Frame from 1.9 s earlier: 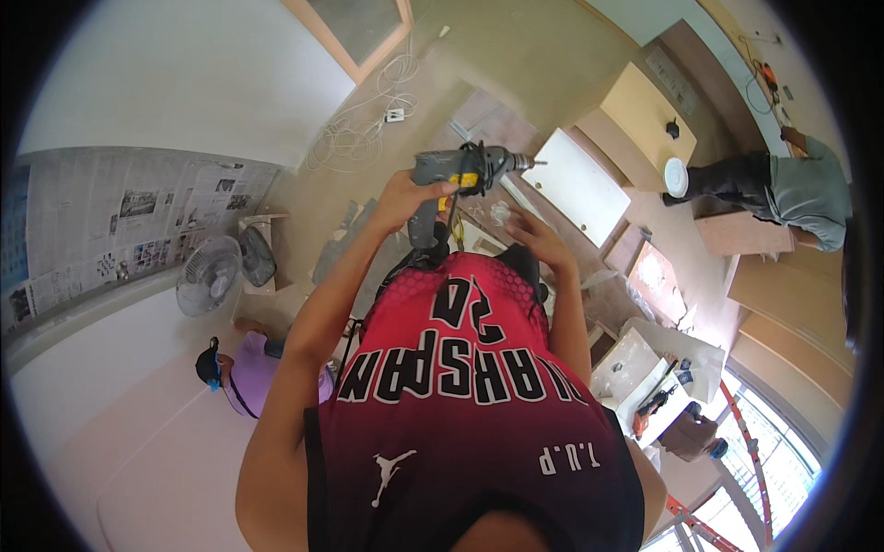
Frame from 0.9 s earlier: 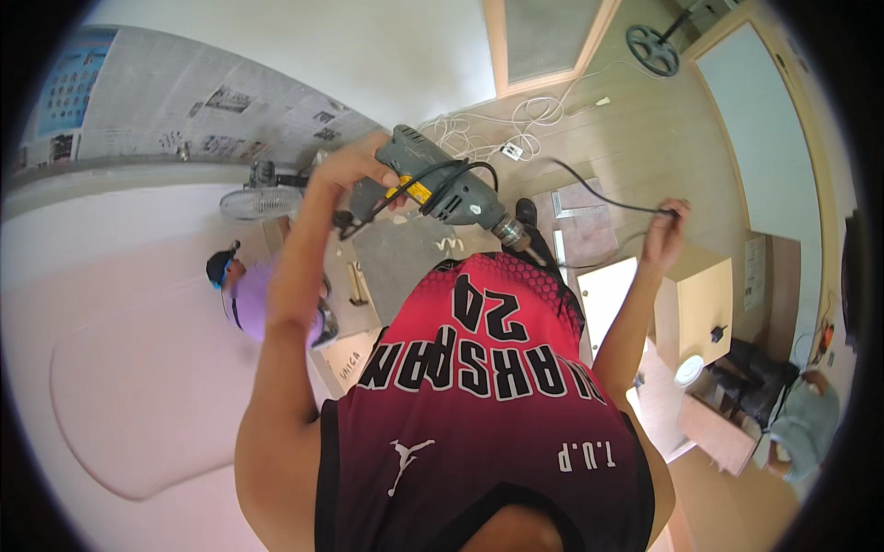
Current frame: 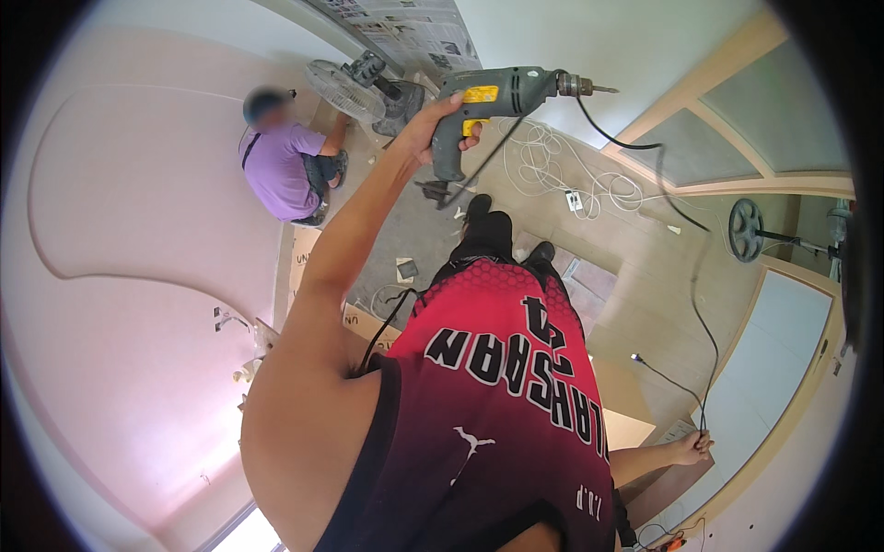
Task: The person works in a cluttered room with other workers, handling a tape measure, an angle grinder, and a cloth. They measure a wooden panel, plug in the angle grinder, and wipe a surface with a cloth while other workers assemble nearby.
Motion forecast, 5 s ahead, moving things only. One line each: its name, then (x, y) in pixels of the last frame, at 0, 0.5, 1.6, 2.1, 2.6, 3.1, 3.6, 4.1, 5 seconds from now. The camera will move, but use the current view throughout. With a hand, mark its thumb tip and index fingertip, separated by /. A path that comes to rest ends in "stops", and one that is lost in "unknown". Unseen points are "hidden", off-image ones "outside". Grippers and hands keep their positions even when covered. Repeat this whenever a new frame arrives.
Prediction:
gray corded electric drill: (490, 97) (446, 53) (421, 68) (525, 123) (492, 120) (493, 125) (487, 121) (503, 132) (513, 144)
white extension socket with cord: (573, 201) (573, 201) (573, 201) (573, 201) (573, 201) (573, 201) (573, 201) (573, 201) (558, 171)
left hand: (456, 92)/(479, 106) (435, 64)/(437, 62) (383, 81)/(419, 80) (498, 151)/(544, 146) (464, 138)/(494, 143) (468, 127)/(486, 132) (465, 123)/(477, 130) (494, 143)/(496, 136) (509, 154)/(509, 149)
right hand: (710, 443)/(714, 441) (725, 479)/(724, 477) (762, 467)/(774, 456) (607, 256)/(612, 239) (460, 211)/(459, 199) (507, 175)/(489, 175) (532, 174)/(529, 171) (536, 179)/(534, 187) (549, 186)/(549, 192)

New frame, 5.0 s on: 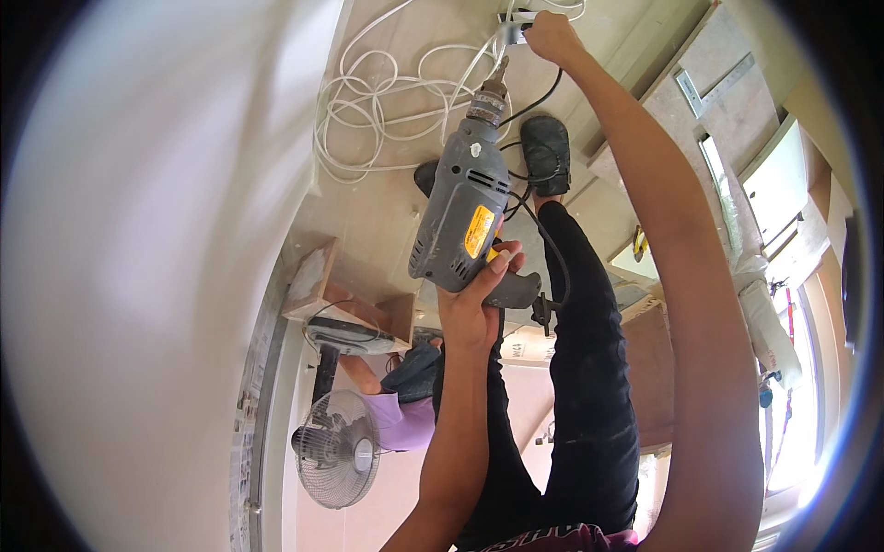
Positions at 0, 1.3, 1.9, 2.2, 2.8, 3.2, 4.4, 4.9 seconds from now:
gray corded electric drill: (463, 210) (449, 195) (424, 197) (425, 184) (417, 186) (399, 301) (720, 527) (706, 516)
white extension socket with cord: (519, 26) (547, 30) (539, 26) (551, 31) (547, 64) (645, 254) (623, 314) (659, 278)
left hand: (504, 262)/(476, 217) (490, 244)/(461, 201) (465, 243)/(437, 203) (469, 233)/(438, 190) (457, 233)/(428, 194) (424, 355)/(391, 298) outside/(712, 533) (660, 543)/(702, 517)
right hand: (527, 29)/(539, 30) (509, 34)/(515, 35) (521, 32)/(522, 32) (518, 38)/(521, 38) (525, 65)/(527, 65) (660, 260)/(657, 268) (628, 365)/(632, 360) (673, 321)/(676, 317)

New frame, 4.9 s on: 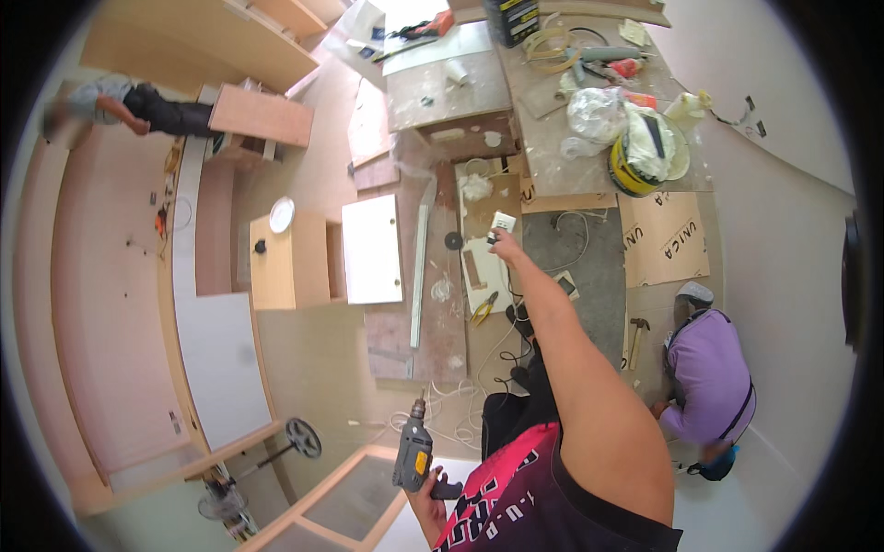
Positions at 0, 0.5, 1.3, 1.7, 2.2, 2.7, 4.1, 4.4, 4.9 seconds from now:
gray corded electric drill: (413, 455) (424, 418) (820, 211) hidden hidden hidden (666, 26) (657, 20) (650, 17)
white extension socket with cord: (501, 226) (505, 209) (505, 209) (505, 209) hidden hidden hidden hidden hidden
left hand: (433, 472)/(416, 460) (448, 443)/(427, 422) (817, 349)/(777, 239) (635, 255)/(627, 256) (275, 181)/(276, 181) outside (627, 18)/(637, 23) (623, 17)/(631, 20) (621, 20)/(628, 21)
right hand: (493, 250)/(492, 232) (582, 343)/(577, 325) (766, 392)/(801, 269) unknown

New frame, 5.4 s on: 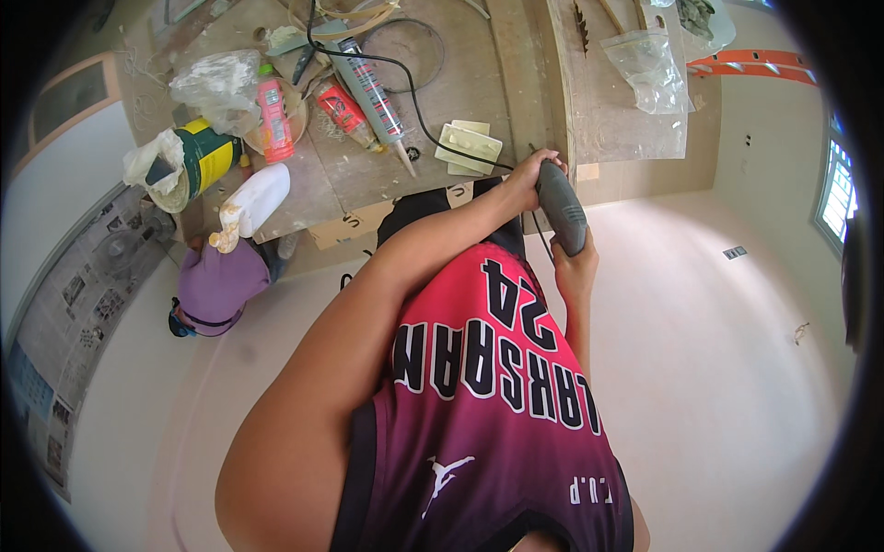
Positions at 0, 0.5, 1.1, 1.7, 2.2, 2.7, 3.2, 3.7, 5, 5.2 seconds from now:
gray corded electric drill: (561, 207) (571, 199) (575, 193) (570, 200) (576, 196) (584, 183) (605, 61) outside outside outside
left hand: (556, 151)/(556, 163) (567, 146)/(554, 145) (609, 201)/(598, 199) (605, 206)/(596, 206) (610, 206)/(603, 204) (619, 194)/(611, 190) outside outside outside outside
right hand: (557, 243)/(574, 218) (578, 228)/(584, 199) (574, 225)/(585, 214) (570, 233)/(582, 217) (574, 232)/(585, 218) (580, 220)/(590, 207) (610, 102)/(611, 92) outside outside outside

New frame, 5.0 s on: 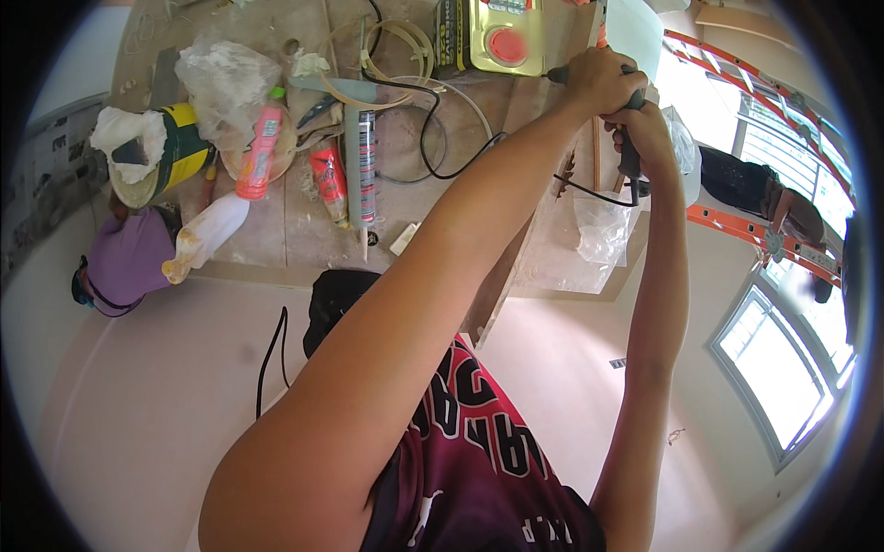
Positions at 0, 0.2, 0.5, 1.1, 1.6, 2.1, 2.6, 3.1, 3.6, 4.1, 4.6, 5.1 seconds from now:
gray corded electric drill: (608, 83) (604, 84) (616, 82) (613, 91) (623, 185) (463, 317) (362, 311) (344, 322) (411, 338) (508, 458) (570, 383) (558, 277)
long wooden plank piece: (525, 179) (525, 179) (525, 179) (525, 179) (525, 179) (525, 179) (506, 154) (472, 131) (493, 152) stops
left hand: (642, 83)/(631, 77) (642, 84)/(633, 78) (652, 79)/(642, 74) (657, 90)/(643, 73) (522, 168)/(518, 154) (447, 249)/(451, 244) (351, 263)/(368, 247) (333, 284)/(347, 266) (411, 266)/(398, 230) (490, 321)/(502, 279) (353, 217)/(355, 194) (322, 189)/(306, 136)
right hand: (607, 114)/(606, 117) (604, 117)/(605, 120) (617, 112)/(615, 113) (615, 126)/(616, 124) (597, 216)/(598, 197) (496, 282)/(523, 257) (492, 206)/(510, 195) (463, 195)/(482, 180) (397, 318)/(439, 257) (463, 350)/(501, 323) (546, 321)/(563, 288) (540, 256)/(541, 228)

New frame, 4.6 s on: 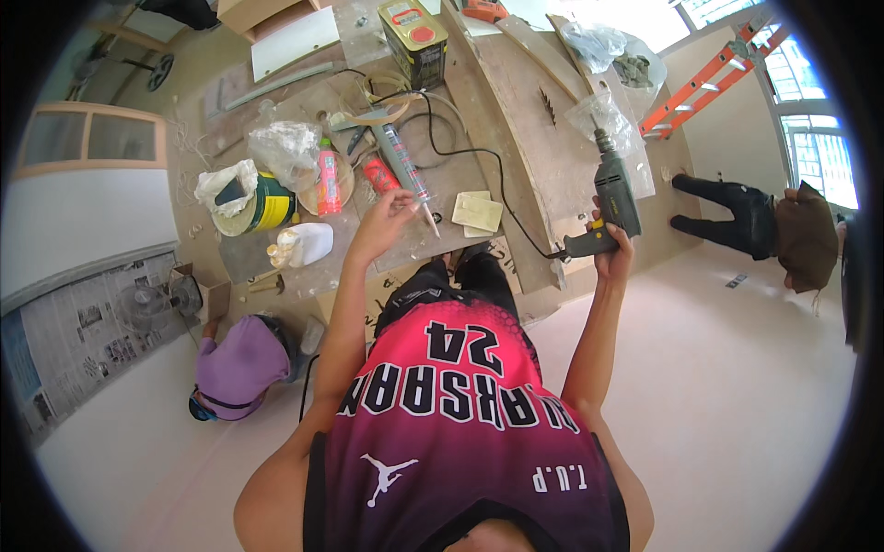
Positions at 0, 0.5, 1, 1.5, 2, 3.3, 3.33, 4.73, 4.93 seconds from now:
gray corded electric drill: (615, 196) (597, 191) (592, 188) stops
rectangular tin can with red cap: (414, 40) (414, 40) (414, 40) (409, 33) (427, 51) (268, 112) (267, 112) (247, 115) (247, 115)
long wooden plank piece: (497, 124) (497, 124) (497, 124) (497, 124) (481, 108) (494, 116) (492, 118) (468, 120) (465, 120)
left hand: (416, 208)/(413, 198) (379, 170)/(359, 151) (414, 75)/(385, 14) (449, 69)/(447, 21) (410, 45)/(457, 28) (250, 137)/(244, 96) (249, 139)/(243, 98) (401, 126)/(407, 116) (399, 124)/(401, 120)
right hand: (611, 227)/(611, 199) (593, 207)/(584, 188) (585, 198)/(575, 210) (604, 239)/(613, 244) (539, 258)/(558, 250) (539, 230)/(556, 214) (541, 227)/(559, 212) (500, 194)/(507, 173) (496, 196)/(503, 172)

